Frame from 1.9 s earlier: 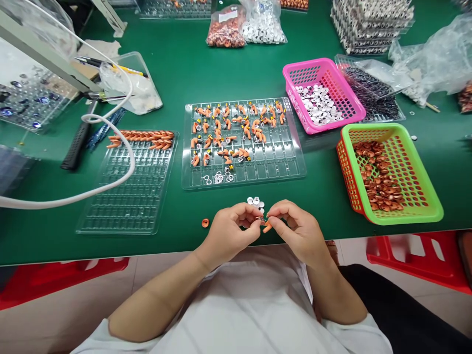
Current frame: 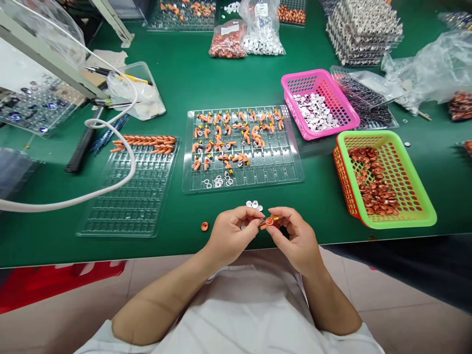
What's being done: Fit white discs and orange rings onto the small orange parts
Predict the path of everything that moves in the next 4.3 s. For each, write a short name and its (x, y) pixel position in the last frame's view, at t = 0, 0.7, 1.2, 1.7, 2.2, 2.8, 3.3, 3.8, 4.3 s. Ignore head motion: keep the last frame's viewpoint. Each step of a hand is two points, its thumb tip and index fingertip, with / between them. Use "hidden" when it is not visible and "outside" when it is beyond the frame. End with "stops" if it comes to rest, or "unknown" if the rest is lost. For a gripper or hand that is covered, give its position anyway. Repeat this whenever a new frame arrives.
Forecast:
left hand: (262, 222)/(264, 220) (260, 224)/(266, 215) (270, 232)/(279, 224) (271, 228)/(273, 222) (266, 221)/(269, 221) (267, 226)/(272, 222) (269, 223)/(270, 214) (270, 219)/(272, 214) (263, 221)/(270, 215)
right hand: (269, 227)/(269, 214) (276, 233)/(279, 212) (276, 231)/(274, 217) (275, 231)/(274, 219) (274, 226)/(266, 222) stops

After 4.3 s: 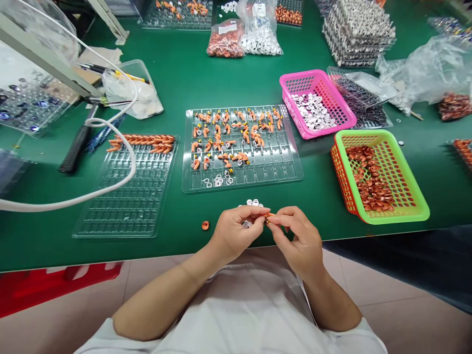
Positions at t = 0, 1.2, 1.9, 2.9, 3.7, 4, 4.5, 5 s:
left hand: (264, 219)/(270, 213) (273, 227)/(273, 211) (267, 219)/(271, 212) (268, 221)/(273, 211) (264, 221)/(271, 214) stops

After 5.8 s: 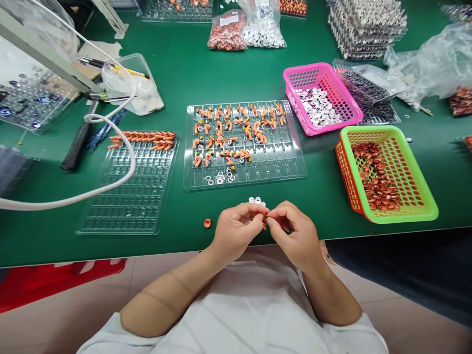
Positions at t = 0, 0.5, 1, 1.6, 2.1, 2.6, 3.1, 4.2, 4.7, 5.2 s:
small orange plastic part with yellow tip: (265, 219) (267, 219) (269, 219) (268, 223) (268, 216) (273, 214) (276, 216) (274, 227) stops
left hand: (266, 218)/(269, 214) (269, 219)/(271, 215) (274, 218)/(276, 214) (267, 225)/(273, 218) (267, 215)/(271, 209) (271, 216)/(276, 210) (270, 217)/(279, 209) (275, 232)/(276, 227) (274, 237)/(275, 231) (272, 236)/(277, 233)
right hand: (271, 219)/(268, 223) (273, 217)/(269, 214) (277, 216)/(273, 216) (275, 218)/(272, 219) (267, 231)/(272, 221) (276, 228)/(273, 223) (278, 225)/(276, 218) (278, 232)/(275, 225) stops

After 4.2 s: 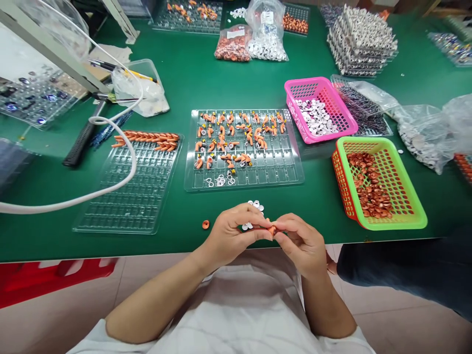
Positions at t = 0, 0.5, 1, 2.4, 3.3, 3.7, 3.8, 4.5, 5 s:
left hand: (273, 234)/(274, 229) (272, 239)/(273, 234) (270, 238)/(275, 236) (270, 238)/(275, 236) (267, 237)/(274, 236) (266, 236)/(273, 235) stops

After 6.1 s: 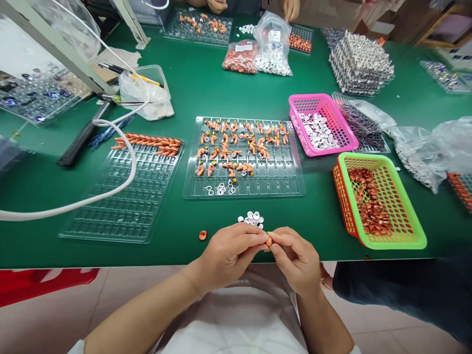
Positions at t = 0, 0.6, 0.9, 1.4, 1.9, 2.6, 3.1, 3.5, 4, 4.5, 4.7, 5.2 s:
left hand: (263, 244)/(273, 243) (264, 246)/(275, 243) (263, 248)/(275, 245) (264, 244)/(278, 235) (264, 239)/(272, 234) (263, 243)/(274, 236) (263, 243)/(274, 236) (264, 251)/(273, 252) (261, 251)/(275, 249) (260, 248)/(274, 250) (263, 249)/(271, 251) (258, 252)/(269, 256)

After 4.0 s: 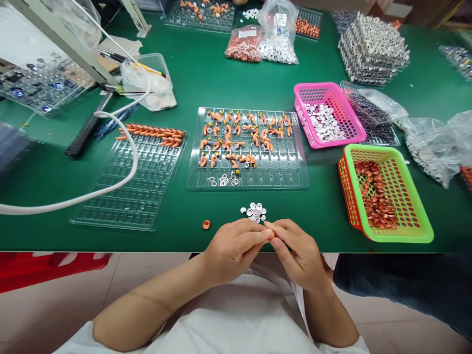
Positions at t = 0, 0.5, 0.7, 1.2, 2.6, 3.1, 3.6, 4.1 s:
small orange plastic part with yellow tip: (271, 235) (272, 234) (271, 236) (271, 239) (270, 236) (271, 234) (268, 242) (268, 245)
left hand: (263, 240)/(277, 238) (262, 238)/(276, 239) (265, 238)/(273, 240) (260, 241)/(270, 245) (257, 243)/(273, 242) (266, 248)/(275, 223) (269, 252)/(278, 234) (269, 251)/(277, 235)
right hand: (276, 241)/(263, 225) (277, 240)/(264, 226) (276, 241)/(265, 227) (274, 245)/(262, 232) (274, 244)/(264, 229) (277, 243)/(267, 230) (276, 249)/(263, 241) (276, 251)/(263, 240)

